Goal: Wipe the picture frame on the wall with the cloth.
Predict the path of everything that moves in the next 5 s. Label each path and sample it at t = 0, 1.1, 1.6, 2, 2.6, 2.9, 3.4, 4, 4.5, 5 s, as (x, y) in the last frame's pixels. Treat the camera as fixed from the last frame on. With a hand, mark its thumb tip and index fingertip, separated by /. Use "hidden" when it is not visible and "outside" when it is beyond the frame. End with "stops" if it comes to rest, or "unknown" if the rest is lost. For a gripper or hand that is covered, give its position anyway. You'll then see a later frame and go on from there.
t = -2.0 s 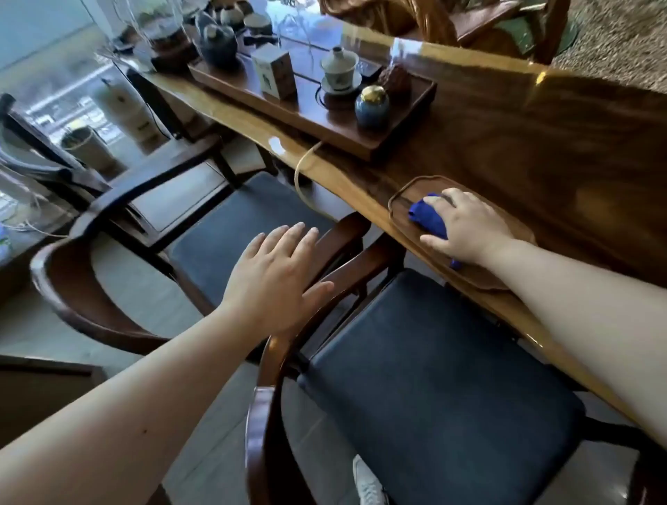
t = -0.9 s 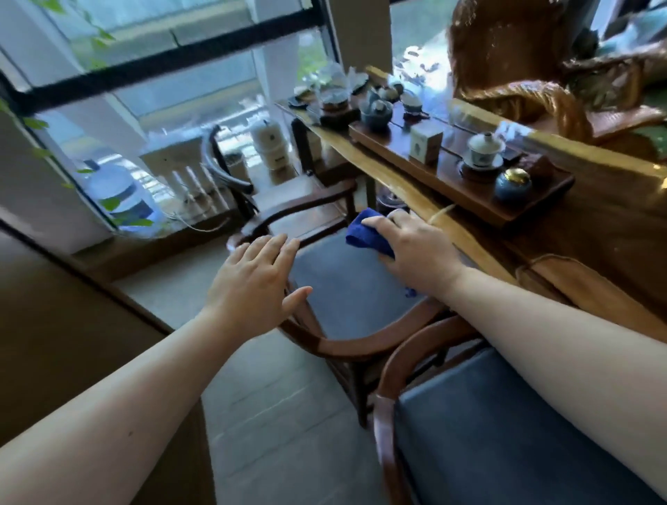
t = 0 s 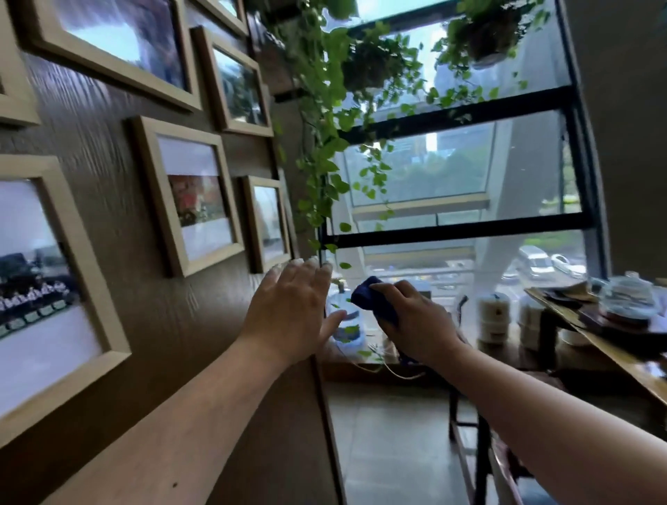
blue cloth: (372, 299) (269, 201) (282, 206) (280, 222) (286, 237) (276, 251) (281, 218) (196, 160) (217, 162) (222, 183)
left hand: (345, 310)/(325, 261) (262, 208)/(256, 170) (263, 211)/(255, 168) (262, 211)/(255, 168) (262, 212)/(255, 169) (263, 210)/(255, 169) (272, 200)/(260, 161) (179, 182)/(147, 113) (176, 185)/(148, 108) (174, 186)/(147, 107)
right hand: (377, 317)/(374, 286) (268, 208)/(269, 190) (279, 214)/(279, 198) (278, 232)/(276, 214) (286, 247)/(281, 232) (281, 259)/(270, 244) (282, 227)/(276, 208) (200, 181)/(190, 144) (220, 182)/(215, 152) (223, 203)/(213, 175)

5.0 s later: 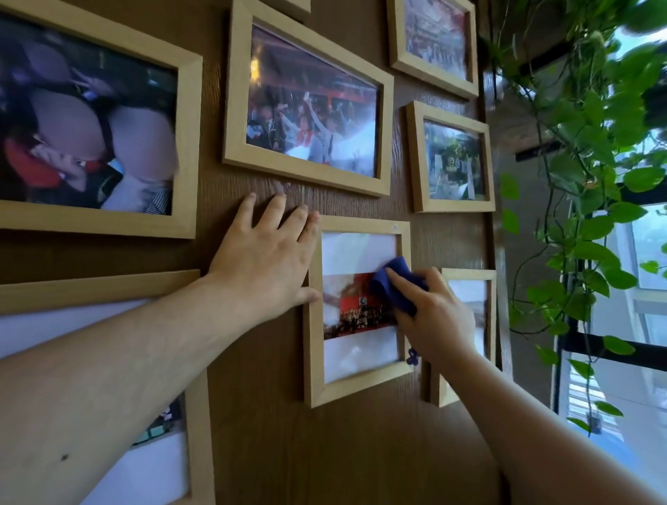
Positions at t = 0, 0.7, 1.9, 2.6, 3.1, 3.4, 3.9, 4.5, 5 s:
blue cloth: (396, 283) (381, 342) (327, 104) (352, 106) (282, 115) (369, 149) (273, 134) (374, 162) (285, 137)
left hand: (326, 292)/(316, 204) (325, 292)/(317, 205) (281, 146)/(248, 61) (284, 157)/(242, 57) (285, 159)/(243, 65) (285, 159)/(239, 65) (283, 159)/(245, 58) (283, 161)/(240, 63) (200, 162)/(157, 53)
right hand: (393, 309)/(388, 272) (382, 368)/(376, 332) (326, 125)/(330, 76) (362, 115)/(365, 76) (284, 149)/(271, 96) (368, 165)/(364, 136) (273, 157)/(261, 117) (374, 176)/(370, 152) (289, 164)/(282, 118)

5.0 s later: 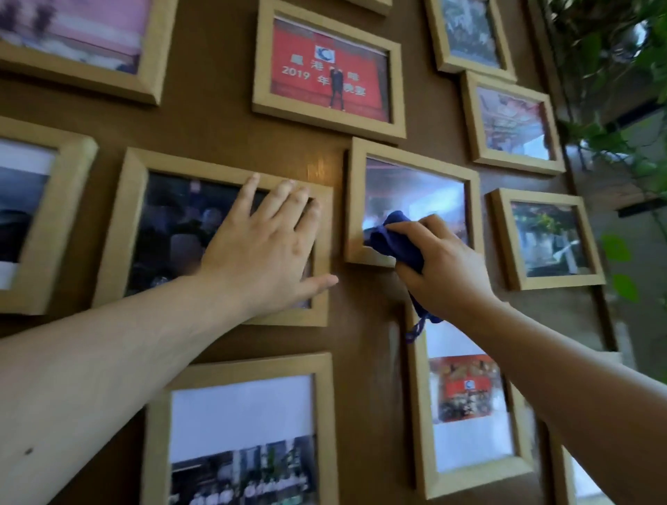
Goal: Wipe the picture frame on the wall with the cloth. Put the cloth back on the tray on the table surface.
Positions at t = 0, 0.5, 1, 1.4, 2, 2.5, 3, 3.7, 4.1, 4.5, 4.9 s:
blue cloth: (394, 241) (193, 206) (164, 212) (274, 240) (279, 273) (157, 283) (239, 292) (365, 338) (617, 405) outside hidden
left hand: (341, 273)/(311, 197) (137, 294)/(121, 200) (135, 314)/(111, 214) (137, 314)/(113, 214) (137, 319)/(114, 222) (134, 314)/(112, 221) (142, 317)/(114, 217) (244, 389)/(243, 285) (535, 482)/(501, 359) outside unknown
right hand: (397, 261)/(392, 226) (192, 238)/(192, 183) (172, 241)/(166, 194) (273, 252)/(281, 212) (282, 296)/(275, 254) (152, 308)/(145, 265) (243, 321)/(236, 281) (379, 372)/(357, 315) outside/(606, 384) unknown

